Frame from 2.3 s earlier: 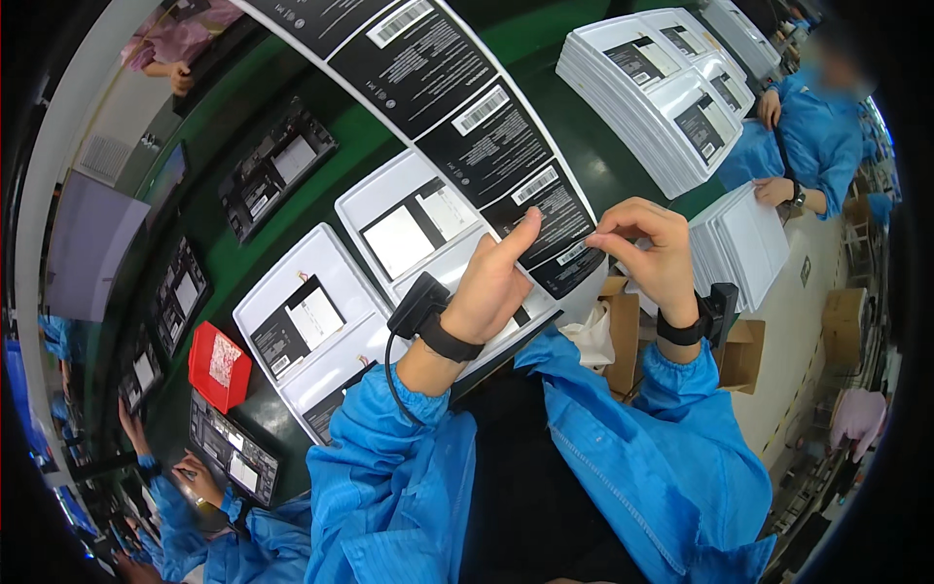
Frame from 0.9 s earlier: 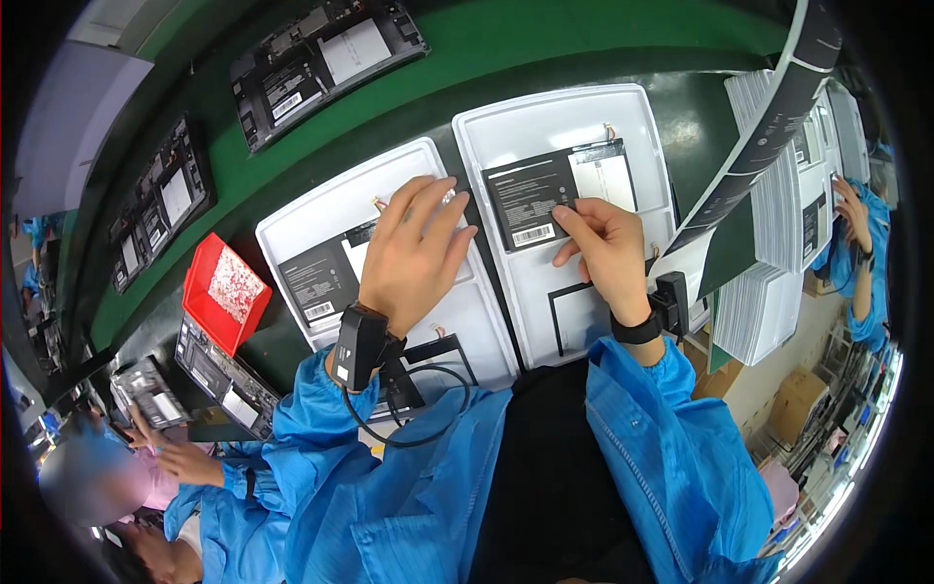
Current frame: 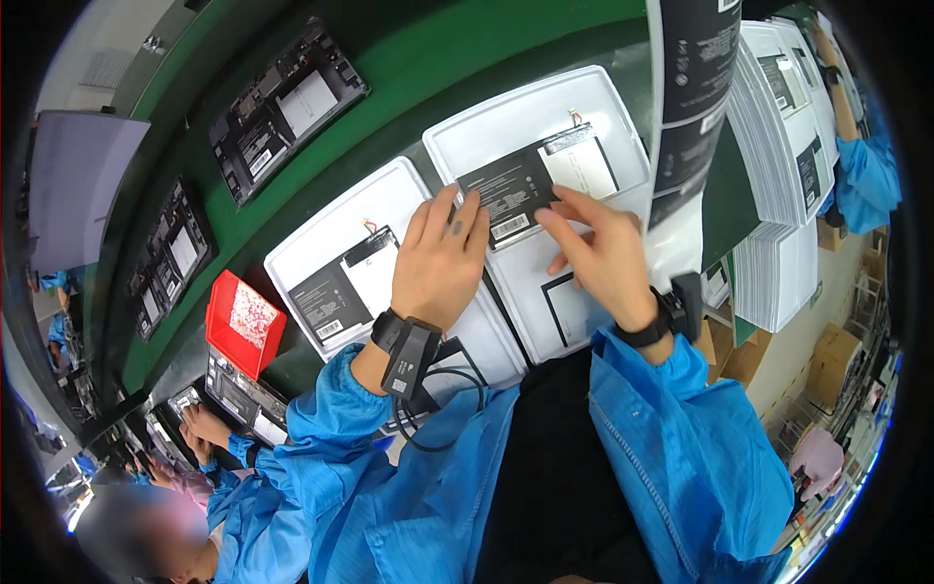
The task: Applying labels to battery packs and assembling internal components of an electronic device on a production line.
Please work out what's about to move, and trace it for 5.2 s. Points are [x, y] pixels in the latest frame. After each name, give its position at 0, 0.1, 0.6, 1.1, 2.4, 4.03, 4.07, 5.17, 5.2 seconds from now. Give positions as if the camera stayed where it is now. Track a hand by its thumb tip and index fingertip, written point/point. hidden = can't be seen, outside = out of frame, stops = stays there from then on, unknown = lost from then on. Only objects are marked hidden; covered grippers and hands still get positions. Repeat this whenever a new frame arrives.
long strip of black labels: [692, 117] [692, 117] [637, 77] [645, 87] [726, 117] stops
white tray with two batteries: [543, 222] [543, 222] [543, 222] [543, 222] [543, 222] [592, 199] [600, 198] [400, 283] [404, 278]
black barcode label: [506, 194] [513, 192] [349, 288] stops
black barcode label: [658, 202] [658, 202] [658, 202] [682, 204] [618, 281] [464, 384] stops
left hand: [465, 243]/[480, 212] [497, 246]/[489, 203] [692, 175]/[695, 159] [716, 163]/[720, 150] [572, 317]/[569, 285] [601, 306]/[582, 285] [578, 296]/[556, 285] [387, 416]/[362, 398] [390, 418]/[366, 399]
right hand: [547, 218]/[557, 199] [562, 289]/[554, 277] [719, 183]/[723, 168] [730, 181]/[738, 173] [651, 271]/[646, 273] [697, 217]/[698, 209] [704, 222]/[704, 214] [633, 276]/[636, 260] [668, 250]/[675, 232]

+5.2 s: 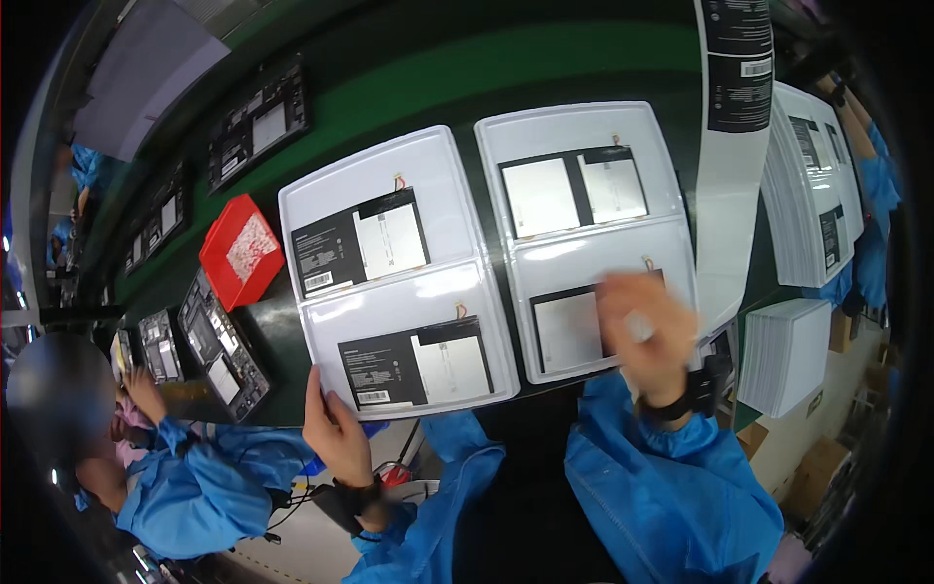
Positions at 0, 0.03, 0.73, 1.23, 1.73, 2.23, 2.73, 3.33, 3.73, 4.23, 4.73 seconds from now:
long strip of black labels: [734, 146] [734, 146] [697, 218] [652, 208] [659, 226] [670, 232] [690, 157] stops
black barcode label: hidden hidden hidden [700, 365] [683, 388] [679, 382] [759, 395] [534, 281] [553, 190] stops
left hand: [333, 396]/[317, 371] [335, 400]/[320, 373] [713, 355]/[719, 284] [681, 319]/[692, 335] [675, 318]/[696, 321] [675, 320]/[688, 313] [660, 428]/[649, 392] [515, 300]/[508, 288] [488, 220]/[504, 195] [486, 221]/[504, 192] [500, 226]/[518, 197]
right hand: [611, 309]/[614, 289] [653, 287]/[662, 265] [680, 413]/[684, 402] [748, 376]/[754, 360] [709, 379]/[718, 365] [708, 381]/[717, 371] [791, 405]/[794, 401] [562, 273]/[568, 264] [586, 183]/[589, 190] [583, 181]/[587, 187] [587, 206]/[598, 193]

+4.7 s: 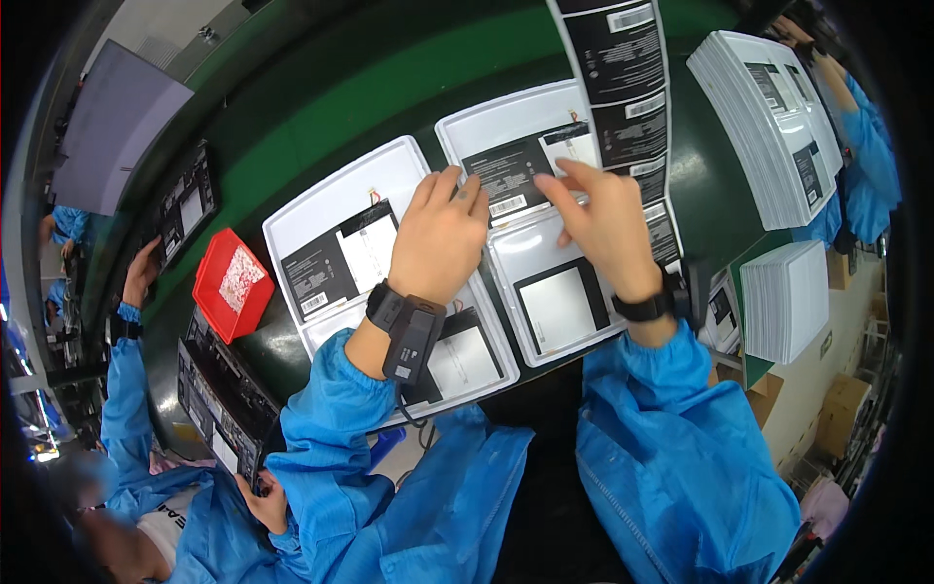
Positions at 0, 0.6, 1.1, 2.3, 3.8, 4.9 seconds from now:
long strip of black labels: [628, 117] [622, 136] [602, 138] [648, 176] stops
white tray with two batteries: [540, 222] [540, 222] [540, 222] [540, 222] [540, 222] [557, 203]
black barcode label: [508, 178] [316, 272] stops
black barcode label: hidden [648, 288] [649, 294] [587, 321] [559, 302] [368, 380]
left hand: [466, 223]/[479, 191] [648, 268]/[648, 234] [628, 227]/[644, 223] [568, 338]/[577, 297] [498, 345]/[530, 316] [479, 283]/[466, 284]
right hand: [544, 186]/[554, 173] [663, 246]/[670, 239] [675, 269]/[675, 253] [648, 335]/[647, 324] [597, 297]/[596, 297] [688, 226]/[687, 212]

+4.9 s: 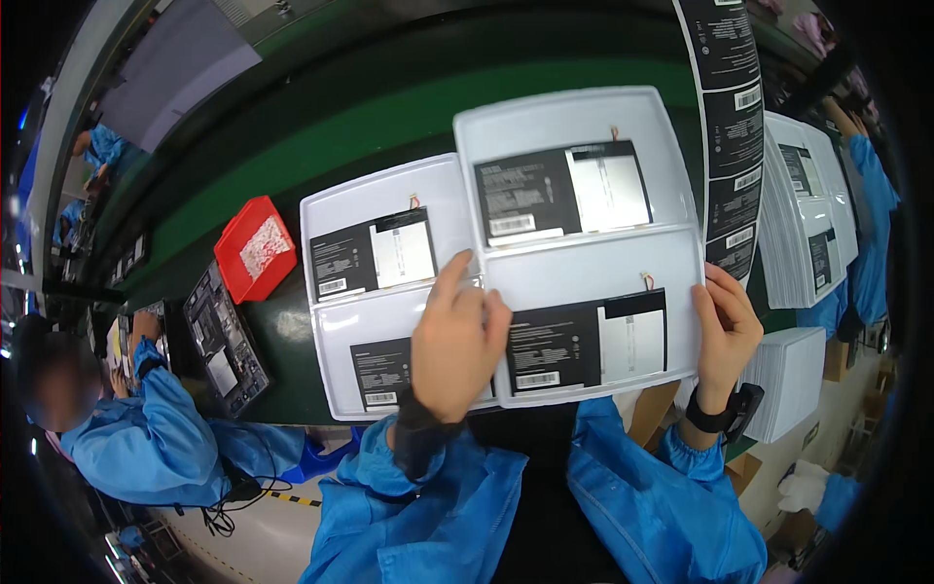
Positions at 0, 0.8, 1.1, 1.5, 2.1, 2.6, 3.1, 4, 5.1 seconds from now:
long strip of black labels: [733, 139] [718, 183] [689, 264] [644, 258] [631, 260] [678, 240] [705, 177] stops
white tray with two batteries: [581, 245] [405, 290] [412, 282] stops
black barcode label: hidden [717, 281] [673, 384] [662, 393] [652, 394] [785, 381] [559, 332] [554, 201] [561, 206]
left hand: [496, 301]/[484, 300] [324, 329]/[309, 325] [643, 401]/[634, 314] [649, 360]/[657, 387] [645, 354]/[662, 351] [664, 446]/[643, 417] [544, 338]/[523, 346] [483, 224]/[499, 195] [624, 309]/[618, 233]
right hand: [695, 286]/[697, 274] [720, 290]/[735, 258] [672, 401]/[671, 369] [703, 389]/[707, 375] [681, 394]/[688, 387] [817, 390]/[813, 384] [598, 322]/[602, 289] [583, 198]/[584, 203] [611, 405]/[615, 394]

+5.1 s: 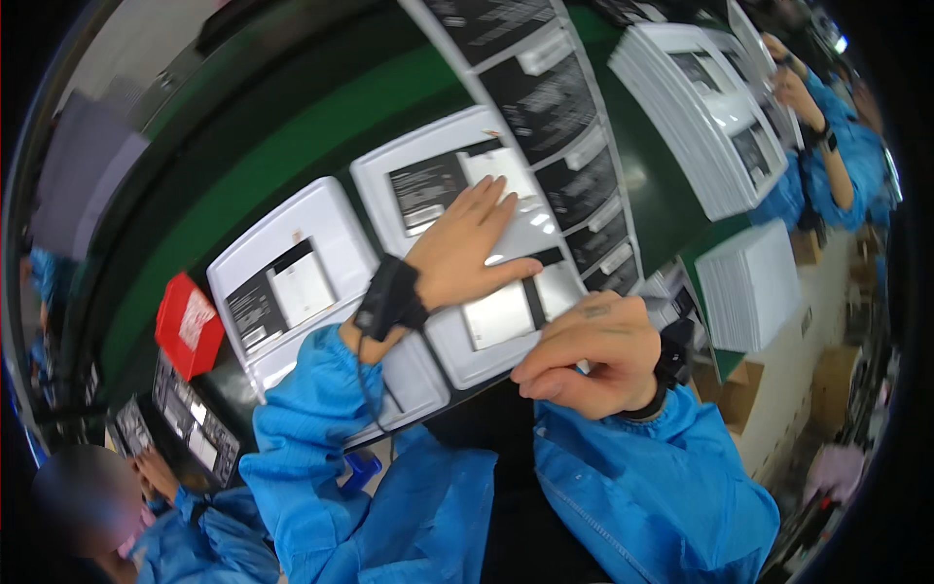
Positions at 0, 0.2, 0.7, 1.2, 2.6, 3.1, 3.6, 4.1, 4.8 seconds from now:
long strip of black labels: [555, 131] [543, 151] [561, 154] [507, 146] [535, 171] [568, 193] stops
black barcode label: [613, 273] [613, 273] [613, 273] [613, 273] [716, 275] [498, 380] [491, 300] [491, 300] [506, 290]
left hand: [533, 273]/[505, 198] [558, 241]/[542, 231] [593, 247]/[591, 232] [552, 224]/[559, 204] [571, 316]/[544, 303] [489, 387]/[477, 382] [433, 335]/[433, 307] [432, 334]/[451, 305] [513, 351]/[511, 290]
right hand: [515, 387]/[515, 374] [543, 542]/[551, 452] [708, 525]/[595, 463] [639, 241]/[647, 228] [737, 291]/[736, 277] [529, 368]/[523, 349] [524, 292]/[527, 297] [522, 295]/[524, 299] [630, 543]/[639, 497]

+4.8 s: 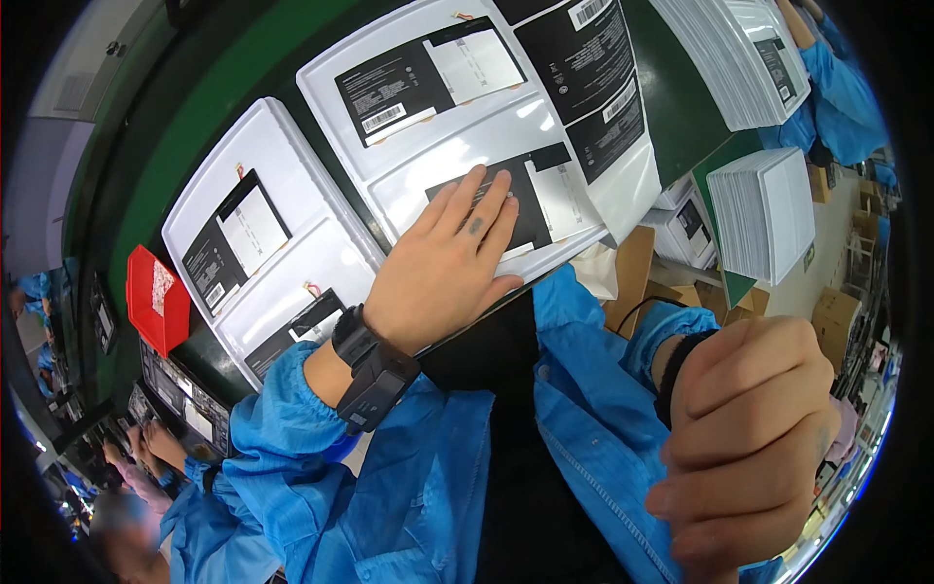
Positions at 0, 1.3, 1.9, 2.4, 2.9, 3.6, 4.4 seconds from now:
long strip of black labels: [587, 88] [587, 88] [587, 88] [587, 88] [586, 16] [541, 103] [492, 103]
white tray with two batteries: [452, 143] [466, 143] [308, 220] [289, 253] [288, 260] [282, 265] [282, 265]
black barcode label: [504, 204] [290, 354] stops
black barcode label: [607, 131] [607, 131] [607, 131] [607, 131] [639, 154] [623, 270] [642, 244]
left hand: [515, 279]/[510, 204] [387, 215]/[367, 230] [240, 301]/[212, 277] [235, 342]/[219, 325] [224, 348]/[209, 315] [611, 224]/[622, 209] [590, 211]/[596, 190]
right hand: outside/[685, 546] [598, 140]/[605, 127] [494, 205]/[482, 177] [706, 87]/[704, 66] [666, 157]/[662, 150] [653, 263]/[668, 240] [669, 243]/[688, 233]

